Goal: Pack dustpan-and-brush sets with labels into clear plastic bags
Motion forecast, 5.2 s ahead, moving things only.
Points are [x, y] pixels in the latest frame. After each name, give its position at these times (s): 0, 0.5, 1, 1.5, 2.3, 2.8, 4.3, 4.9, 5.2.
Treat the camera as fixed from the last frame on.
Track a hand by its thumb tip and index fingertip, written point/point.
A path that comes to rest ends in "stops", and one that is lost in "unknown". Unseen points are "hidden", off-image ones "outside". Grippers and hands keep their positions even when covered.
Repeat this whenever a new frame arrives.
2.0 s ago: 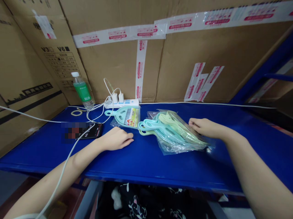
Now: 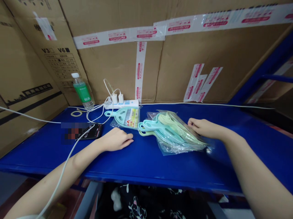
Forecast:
light blue hand brush: [124, 116] [124, 116] [124, 116] [124, 116] [124, 116] [124, 116] [127, 122] [129, 129] [131, 134]
light blue dustpan: [126, 118] [126, 118] [126, 118] [126, 118] [126, 118] [126, 118] [131, 124] [134, 131] [135, 136]
yellow paper label: [133, 117] [133, 117] [133, 117] [133, 117] [133, 117] [133, 117] [138, 128] [141, 135] [142, 136]
clear plastic bag: [129, 119] [129, 119] [129, 119] [129, 119] [129, 119] [129, 119] [136, 128] [143, 137] [141, 138]
pile of bagged dustpan sets: [173, 133] [173, 133] [173, 133] [173, 133] [173, 133] [168, 131] [192, 118] [189, 117] [188, 118]
green dustpan and brush set: [178, 128] [178, 128] [178, 128] [178, 128] [178, 128] [167, 119] [209, 121] [203, 121] [194, 116]
left hand: [132, 140]/[126, 143] [131, 140]/[125, 143] [131, 140]/[125, 143] [131, 140]/[125, 144] [131, 140]/[125, 143] [133, 136]/[127, 140] [131, 141]/[137, 141] [140, 152]/[142, 150] [127, 130]/[126, 132]
right hand: [189, 125]/[191, 129] [190, 124]/[192, 129] [192, 125]/[191, 130] [189, 124]/[193, 129] [178, 117]/[179, 122] [162, 137]/[159, 112] [172, 119]/[176, 99] [163, 117]/[162, 110] [153, 134]/[155, 138]

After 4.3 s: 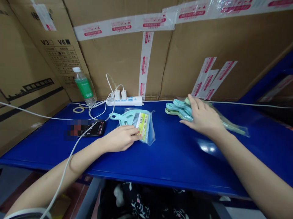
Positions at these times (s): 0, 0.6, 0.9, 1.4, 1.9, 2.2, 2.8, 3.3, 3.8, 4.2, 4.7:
light blue hand brush: [130, 120] [133, 127] [135, 132] [135, 131] [135, 132] [135, 131] [138, 137] [140, 139] [140, 140] [139, 139] [136, 130]
light blue dustpan: [135, 122] [139, 130] [139, 135] [139, 134] [139, 134] [139, 134] [142, 138] [143, 141] [144, 142] [143, 142] [140, 131]
yellow paper label: [143, 126] [147, 134] [147, 135] [147, 134] [147, 134] [147, 134] [158, 112] [130, 111] [135, 112] stops
clear plastic bag: [140, 126] [148, 135] [146, 136] [144, 136] [143, 136] [145, 136] [148, 141] [149, 145] [150, 145] [150, 145] [142, 134]
pile of bagged dustpan sets: [201, 116] [202, 115] [213, 117] stops
green dustpan and brush set: [222, 120] [221, 120] [212, 115] stops
left hand: [135, 139]/[141, 139] [145, 152]/[147, 149] [131, 128]/[129, 130] [127, 123]/[124, 126] [125, 122]/[123, 125] [122, 122]/[122, 123] [122, 126]/[125, 126] [125, 128]/[127, 129] [125, 128]/[126, 129] [127, 126]/[129, 124] [123, 119]/[125, 116]
right hand: [179, 117]/[185, 95] [170, 115]/[169, 107] [159, 133]/[161, 137] [152, 132]/[159, 137] [150, 129]/[154, 133] [151, 127]/[146, 128] [160, 113]/[150, 104] [134, 111]/[129, 106] [165, 113]/[161, 116] [166, 111]/[160, 112] [153, 123]/[149, 121]

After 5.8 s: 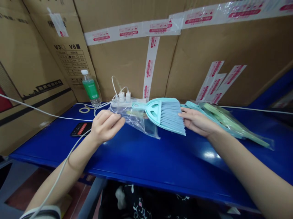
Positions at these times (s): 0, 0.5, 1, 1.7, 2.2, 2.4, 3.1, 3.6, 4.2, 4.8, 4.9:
light blue hand brush: [160, 113] [154, 124] [155, 131] [159, 138] [157, 137] [156, 132] [162, 126] [166, 128] [166, 126] [168, 131] [168, 131]
light blue dustpan: [163, 114] [159, 125] [158, 132] [162, 141] [161, 146] [157, 139] [154, 119] [159, 107] stops
clear plastic bag: [134, 116] [98, 95] [80, 120] [89, 119] stops
left hand: [122, 118]/[125, 123] [95, 112]/[100, 115] [116, 118]/[111, 119] [141, 137]/[146, 130] [141, 137]/[145, 131] [140, 137]/[144, 130] [139, 122]/[141, 115] [144, 104]/[147, 102] [143, 102]/[150, 101] [139, 124]/[148, 121] [138, 125]/[147, 123]
right hand: [172, 115]/[169, 110] [167, 123]/[164, 117] [169, 129]/[162, 125] [184, 117]/[174, 119] [152, 143]/[156, 144] [148, 145]/[155, 148] [157, 136]/[162, 137] [161, 135]/[164, 138] [157, 136]/[161, 136] [202, 105]/[200, 107] [202, 107]/[200, 109]

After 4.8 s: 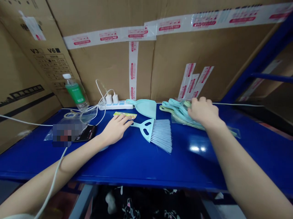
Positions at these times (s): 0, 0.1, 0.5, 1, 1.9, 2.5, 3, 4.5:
green dustpan and brush set: [204, 119] [203, 118] [193, 103] [141, 131] [139, 140] [138, 142] [138, 143] [138, 150]
yellow paper label: hidden hidden hidden [145, 126] [140, 131] [141, 134] [142, 136] [126, 115]
clear plastic bag: [208, 122] [207, 122] [194, 107] [146, 130] [145, 144] [145, 148] [145, 148] [145, 153]
left hand: [123, 126]/[133, 122] [122, 127]/[131, 124] [123, 129]/[129, 129] [117, 123]/[122, 125] [124, 131]/[127, 131] [124, 132]/[128, 131] [124, 131]/[129, 132] [123, 133]/[128, 136]
right hand: [177, 104]/[177, 106] [178, 105]/[178, 108] [189, 104]/[184, 103] [132, 143]/[122, 139] [154, 123]/[155, 127] [146, 130]/[148, 132] [146, 129]/[149, 132] [131, 114]/[127, 112]

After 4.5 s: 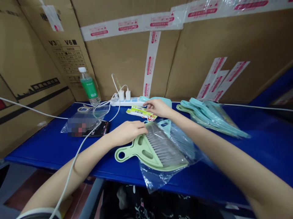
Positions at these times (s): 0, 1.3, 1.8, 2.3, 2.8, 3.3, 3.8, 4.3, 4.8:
green dustpan and brush set: [155, 150] [146, 136] [148, 130] [157, 120] [164, 114] [157, 127] [161, 131] [164, 133] [163, 141]
clear plastic bag: [166, 156] [157, 144] [153, 135] [164, 126] [134, 107] [103, 113] [102, 112] [105, 114] [105, 114]
left hand: [141, 131]/[145, 135] [121, 130]/[128, 128] [123, 126]/[129, 123] [140, 128]/[149, 125] [108, 107]/[118, 104] [98, 120]/[94, 120] [107, 115]/[105, 118] [138, 139]/[137, 126] [139, 137]/[140, 133]
right hand: [147, 111]/[142, 109] [178, 118]/[167, 118] [158, 127]/[156, 122] [165, 118]/[161, 114] [173, 113]/[168, 109] [166, 122]/[160, 116] [169, 127]/[160, 116] [172, 128]/[163, 113] [184, 118]/[178, 118]

